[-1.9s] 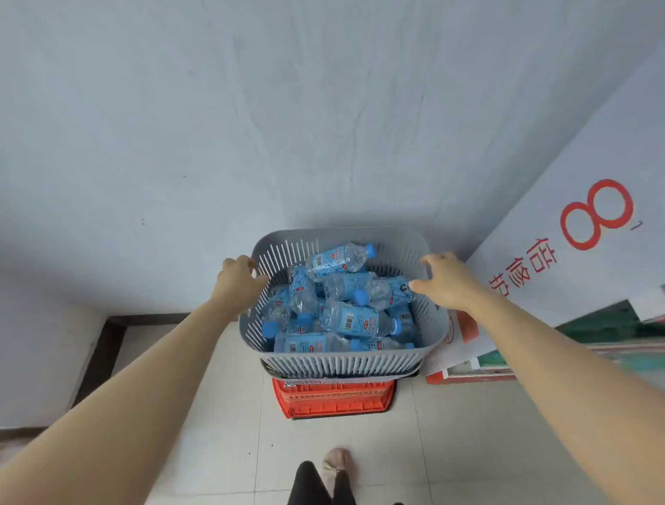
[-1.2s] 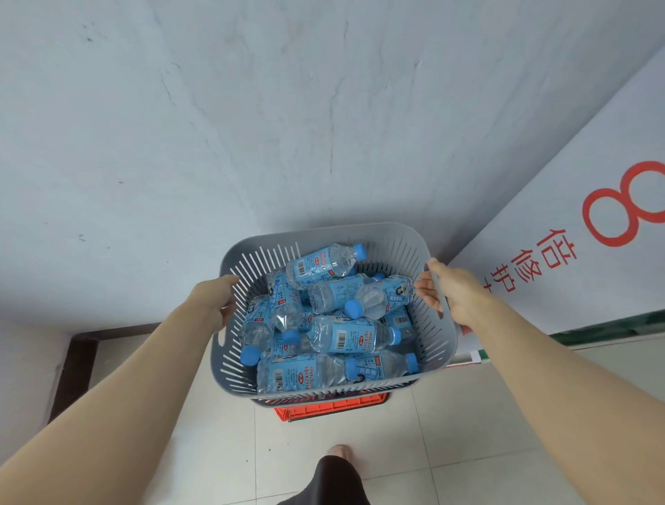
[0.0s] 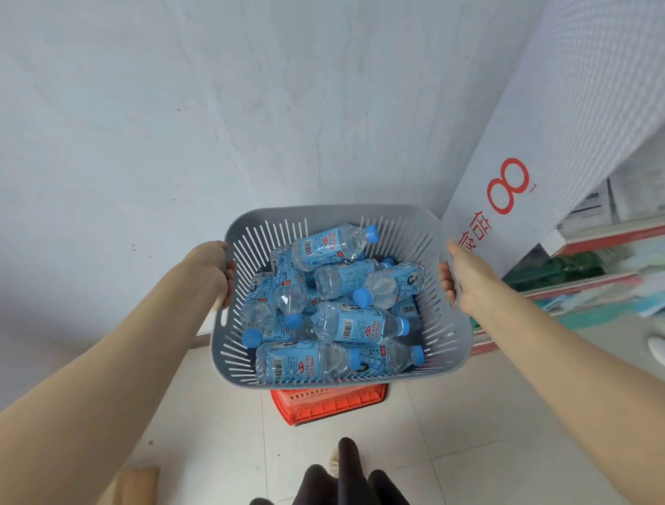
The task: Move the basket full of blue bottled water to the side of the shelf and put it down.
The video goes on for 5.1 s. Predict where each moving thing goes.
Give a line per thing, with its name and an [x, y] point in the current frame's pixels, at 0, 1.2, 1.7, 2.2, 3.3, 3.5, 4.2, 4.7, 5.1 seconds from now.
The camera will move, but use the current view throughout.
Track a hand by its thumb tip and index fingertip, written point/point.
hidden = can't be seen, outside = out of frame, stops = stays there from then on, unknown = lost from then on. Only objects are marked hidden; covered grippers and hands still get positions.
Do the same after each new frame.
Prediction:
gray basket of blue water bottles: [341, 297] outside outside outside outside outside outside outside outside
left hand: [233, 251]/[236, 262] outside outside outside outside outside outside outside outside
right hand: [448, 244]/[438, 265] outside unknown

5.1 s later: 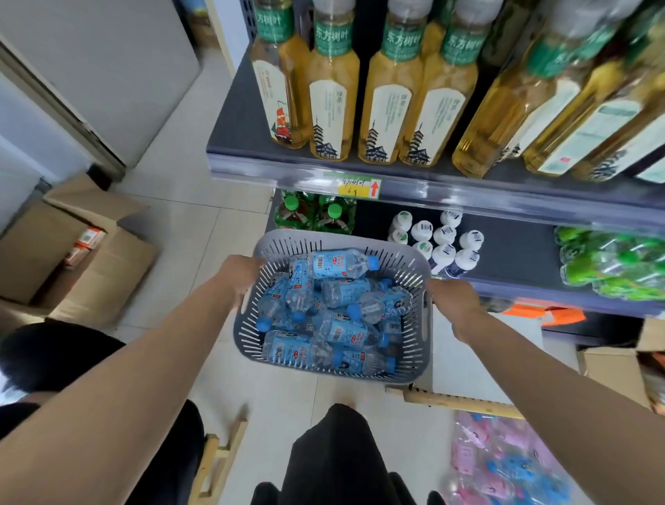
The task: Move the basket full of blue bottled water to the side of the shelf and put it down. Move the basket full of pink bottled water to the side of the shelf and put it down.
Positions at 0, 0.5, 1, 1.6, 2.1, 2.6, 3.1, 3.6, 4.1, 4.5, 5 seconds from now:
gray basket of blue water bottles: [332, 307] [335, 320] stops
left hand: [266, 264]/[264, 272] [220, 408]/[233, 384] unknown
right hand: [426, 280]/[427, 293] [389, 386]/[368, 311] unknown

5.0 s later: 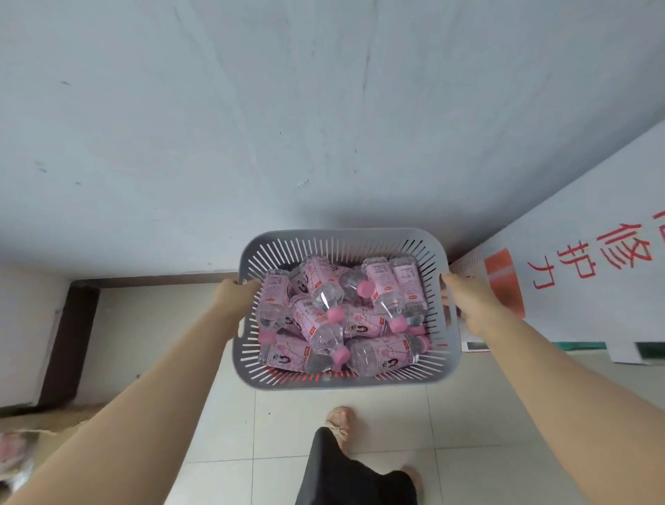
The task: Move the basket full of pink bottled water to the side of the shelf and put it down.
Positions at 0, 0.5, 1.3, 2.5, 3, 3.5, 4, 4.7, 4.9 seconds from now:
gray basket of pink water bottles: [346, 308] [348, 319] [385, 411] hidden hidden hidden hidden hidden hidden
left hand: [258, 281]/[256, 293] [246, 273]/[248, 292] [208, 359]/[194, 423] unknown
right hand: [440, 274]/[433, 289] [448, 271]/[438, 291] [599, 372]/[599, 404] unknown

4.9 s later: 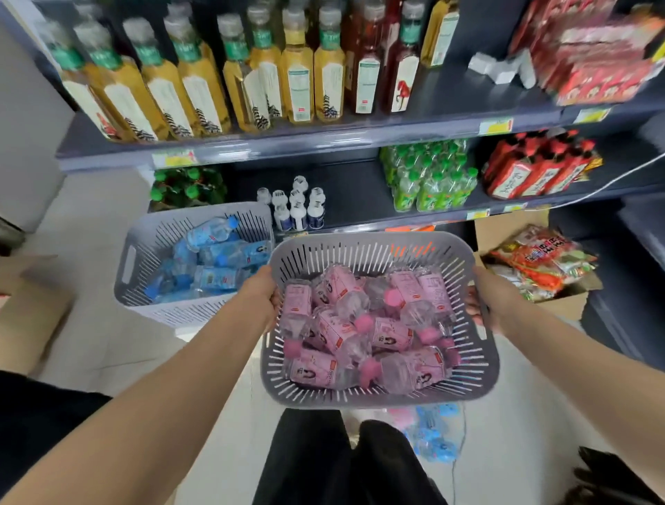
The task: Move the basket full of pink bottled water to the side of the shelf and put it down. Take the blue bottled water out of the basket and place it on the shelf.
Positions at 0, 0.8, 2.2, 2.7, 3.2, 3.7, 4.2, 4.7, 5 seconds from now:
gray basket of pink water bottles: [379, 320] [358, 232] [343, 224] stops
blue-label water bottle: [210, 232] [210, 232] [210, 232] [210, 232] [213, 231] [217, 234] [178, 195] [46, 21] outside
blue-label water bottle: hidden hidden hidden [222, 238] [236, 247] [240, 241] [209, 195] outside outside
left hand: [275, 266]/[276, 283] [285, 206]/[290, 212] [243, 219]/[246, 217] [169, 248]/[169, 247] [204, 235]/[208, 217] [212, 236]/[214, 215] [180, 196]/[169, 181] [34, 7]/outside outside
right hand: [466, 272]/[477, 285] [414, 202]/[418, 210] [307, 185]/[318, 193] [227, 231]/[239, 229] [237, 256]/[223, 251] [238, 256]/[226, 250] [210, 200]/[208, 189] outside outside

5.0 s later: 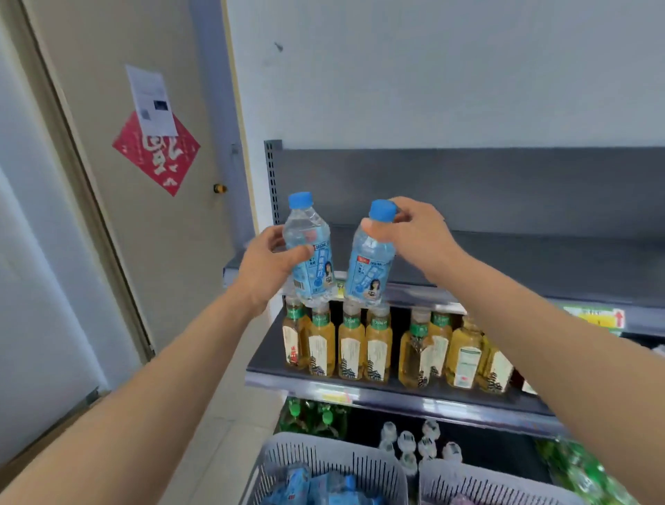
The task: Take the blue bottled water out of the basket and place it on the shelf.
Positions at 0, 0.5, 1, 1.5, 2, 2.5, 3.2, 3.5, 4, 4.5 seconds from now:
blue-label water bottle: [309, 250] [278, 218] [283, 213] [289, 201] [289, 198] stops
blue-label water bottle: [371, 255] [313, 216] [308, 215] [312, 203] [309, 199] [310, 194] stops
left hand: [311, 248]/[300, 230] [277, 217]/[278, 202] [281, 231]/[279, 214] [289, 216]/[287, 205] [285, 215]/[277, 204] [284, 223]/[282, 210] outside/[285, 501] outside outside/[272, 501] outside/[266, 501]
right hand: [361, 220]/[370, 215] [298, 192]/[306, 188] [302, 232]/[312, 212] [306, 218]/[315, 203] [311, 215]/[316, 205] [297, 240]/[297, 231] [327, 500]/[330, 489] outside [353, 487]/[364, 482] [355, 478]/[355, 488]

